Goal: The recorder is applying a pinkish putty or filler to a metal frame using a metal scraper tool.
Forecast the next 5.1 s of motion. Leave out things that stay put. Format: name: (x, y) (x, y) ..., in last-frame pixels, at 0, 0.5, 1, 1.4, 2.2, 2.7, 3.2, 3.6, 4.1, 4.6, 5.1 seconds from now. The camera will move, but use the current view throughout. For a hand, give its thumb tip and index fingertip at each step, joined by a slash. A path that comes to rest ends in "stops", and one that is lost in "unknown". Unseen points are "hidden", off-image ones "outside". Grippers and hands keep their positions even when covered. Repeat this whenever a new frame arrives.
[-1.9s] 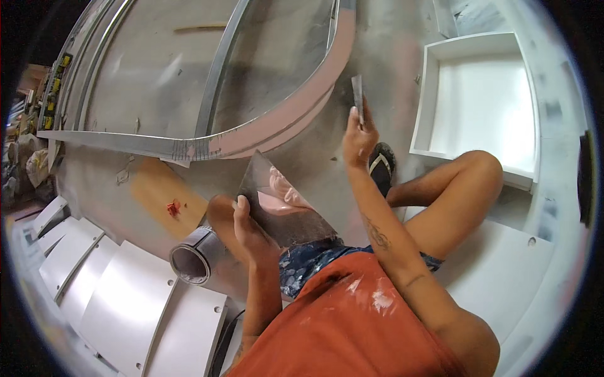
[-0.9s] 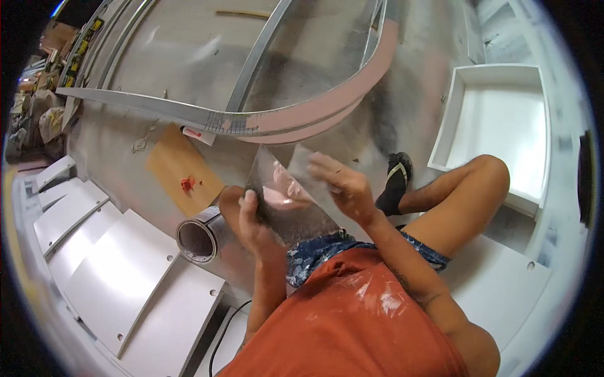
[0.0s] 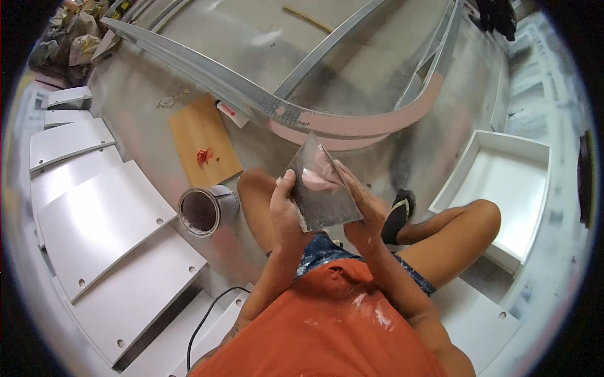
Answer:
wide dark metal scraper with pink putty: (321, 188) (349, 190) (341, 157) (373, 180) (357, 200) (361, 192) (341, 189) (321, 163) (267, 182) (239, 157) (239, 152)
small gray metal scraper: (338, 177) (387, 227) (400, 194) (404, 130) (400, 219) (385, 171) (380, 151) (384, 176) (388, 151) (315, 127) (298, 130)
left hand: (283, 171)/(300, 164) (311, 164)/(331, 158) (297, 155)/(317, 144) (364, 192)/(358, 175) (334, 187)/(345, 169) (333, 186)/(332, 165) (303, 187)/(308, 167) (335, 181)/(315, 156) (254, 194)/(247, 174) (215, 157)/(225, 144) (221, 151)/(230, 142)
right hand: (339, 194)/(341, 174) (383, 174)/(363, 173) (420, 187)/(408, 181) (426, 124)/(410, 115) (392, 219)/(409, 230) (378, 164)/(355, 153) (381, 166)/(379, 151) (408, 176)/(390, 161) (402, 149)/(382, 144) (333, 144)/(322, 118) (311, 144)/(308, 126)

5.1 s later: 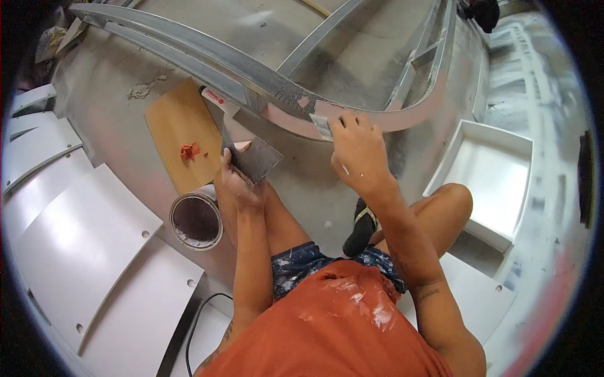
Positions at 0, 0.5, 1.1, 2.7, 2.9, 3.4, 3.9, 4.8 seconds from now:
wide dark metal scraper with pink putty: (248, 151) (252, 149) (245, 151) (312, 154) (312, 166) (297, 212) (299, 222) (307, 228)
small gray metal scraper: (325, 126) (311, 109) (295, 107) (392, 151) (419, 155) (270, 86) (263, 87) (352, 123)
left hand: (225, 149)/(236, 139) (229, 146)/(240, 137) (223, 149)/(234, 139) (316, 178)/(310, 150) (303, 187)/(320, 157) (305, 232)/(312, 237) (310, 241)/(298, 227) (316, 244)/(298, 228)
right hand: (340, 143)/(338, 122) (319, 127)/(320, 107) (301, 128)/(306, 106) (417, 140)/(401, 124) (443, 141)/(408, 128) (297, 88)/(276, 76) (288, 87)/(266, 74) (373, 123)/(349, 119)

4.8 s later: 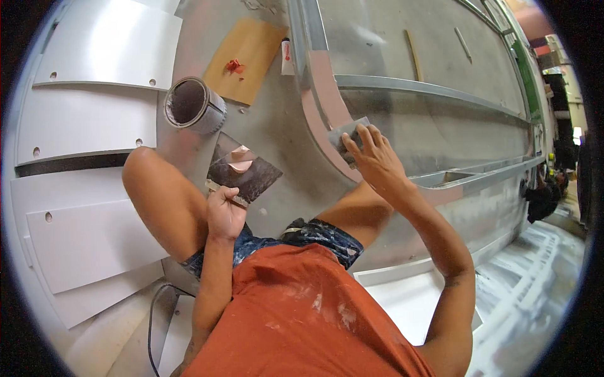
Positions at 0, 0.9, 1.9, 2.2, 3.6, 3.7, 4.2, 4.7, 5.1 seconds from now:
wide dark metal scraper with pink putty: (241, 170) (341, 193) (262, 189) (266, 187) (330, 148) (338, 165) (293, 165) (265, 163) (260, 160)
small gray metal scraper: (348, 138) (375, 184) (336, 112) (352, 140) (413, 177) (382, 176) (392, 188) (350, 129) (352, 138)
left hand: (233, 186)/(235, 164) (313, 163)/(337, 160) (233, 172)/(250, 161) (235, 170)/(252, 160) (318, 184)/(329, 163) (327, 175)/(349, 156) (277, 183)/(300, 170) (254, 187)/(259, 158) (258, 184)/(254, 177)
right hand: (364, 156)/(348, 132) (363, 196)/(387, 179) (349, 127)/(334, 107) (367, 154)/(351, 136) (415, 188)/(416, 165) (415, 207)/(409, 178) (405, 193)/(393, 165) (359, 149)/(349, 125) (367, 156)/(353, 134)

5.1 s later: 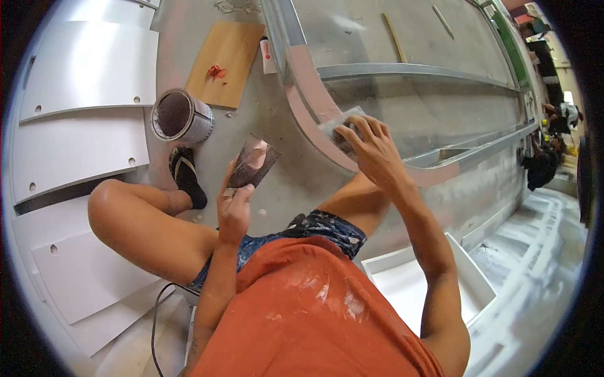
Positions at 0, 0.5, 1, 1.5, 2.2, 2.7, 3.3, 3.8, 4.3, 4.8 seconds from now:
wide dark metal scraper with pink putty: (253, 163) (253, 165) (323, 183) (280, 199) (265, 184) (275, 184) (308, 185) (306, 208) (261, 182) (251, 183)
small gray metal scraper: (342, 128) (354, 143) (367, 204) (298, 41) (333, 121) (364, 149) (405, 173) (377, 180) (342, 148) (314, 115)
left hand: (254, 187)/(249, 180) (245, 192)/(251, 188) (286, 158)/(312, 151) (237, 179)/(264, 165) (228, 168)/(250, 153) (241, 166)/(262, 153) (278, 160)/(300, 153) (276, 180)/(303, 170) (228, 167)/(247, 153) (219, 169)/(238, 157)
right hand: (359, 145)/(342, 124) (371, 159)/(351, 143) (351, 215)/(373, 193) (319, 56)/(299, 35) (344, 139)/(329, 119) (381, 165)/(363, 152) (410, 195)/(407, 178) (375, 193)/(376, 179) (348, 146)/(354, 147) (321, 104)/(325, 105)

